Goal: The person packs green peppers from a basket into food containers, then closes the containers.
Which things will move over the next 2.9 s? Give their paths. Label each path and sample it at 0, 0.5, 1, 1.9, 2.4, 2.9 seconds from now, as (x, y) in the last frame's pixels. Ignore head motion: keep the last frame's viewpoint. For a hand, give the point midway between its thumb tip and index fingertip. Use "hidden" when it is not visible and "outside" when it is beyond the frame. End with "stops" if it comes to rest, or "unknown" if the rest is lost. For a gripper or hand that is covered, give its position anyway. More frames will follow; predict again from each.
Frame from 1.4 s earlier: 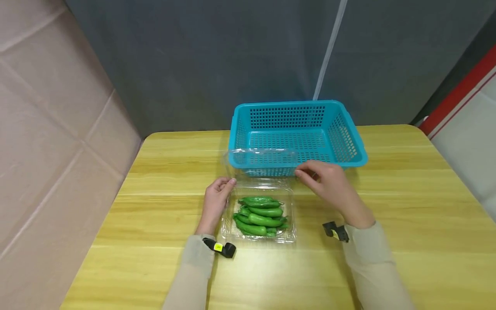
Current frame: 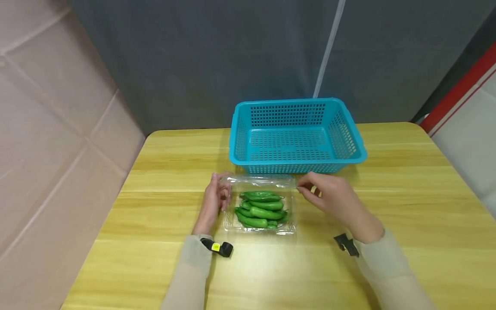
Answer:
left hand: (222, 176) (212, 188) (219, 204) (221, 204) (223, 205) (226, 207)
right hand: (298, 191) (301, 212) (295, 220) (290, 224) stops

